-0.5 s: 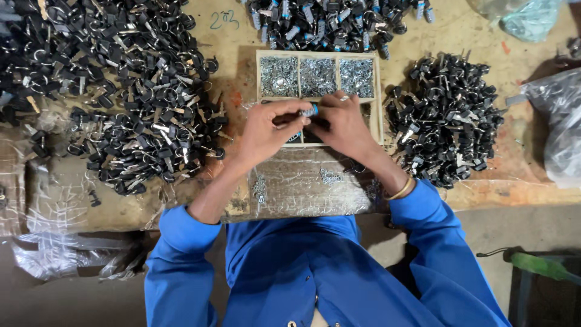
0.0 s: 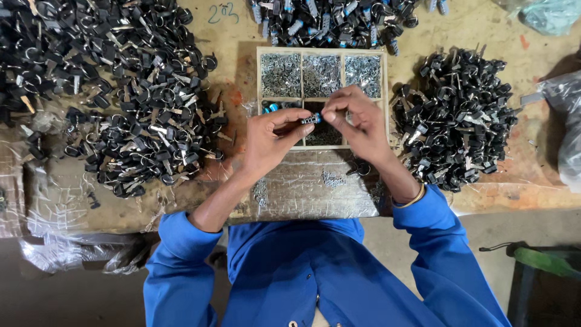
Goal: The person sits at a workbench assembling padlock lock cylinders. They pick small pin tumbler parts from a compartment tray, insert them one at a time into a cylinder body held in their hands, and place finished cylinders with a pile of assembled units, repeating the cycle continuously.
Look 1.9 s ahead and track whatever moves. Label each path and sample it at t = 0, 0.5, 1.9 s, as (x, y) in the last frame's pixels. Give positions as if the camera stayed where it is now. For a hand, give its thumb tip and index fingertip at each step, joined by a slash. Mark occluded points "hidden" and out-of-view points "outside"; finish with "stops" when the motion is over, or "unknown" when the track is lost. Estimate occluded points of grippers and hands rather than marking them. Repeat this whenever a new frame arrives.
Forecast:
right hand: (326, 115)/(325, 110) (319, 122)/(316, 114) (318, 119)/(313, 114)

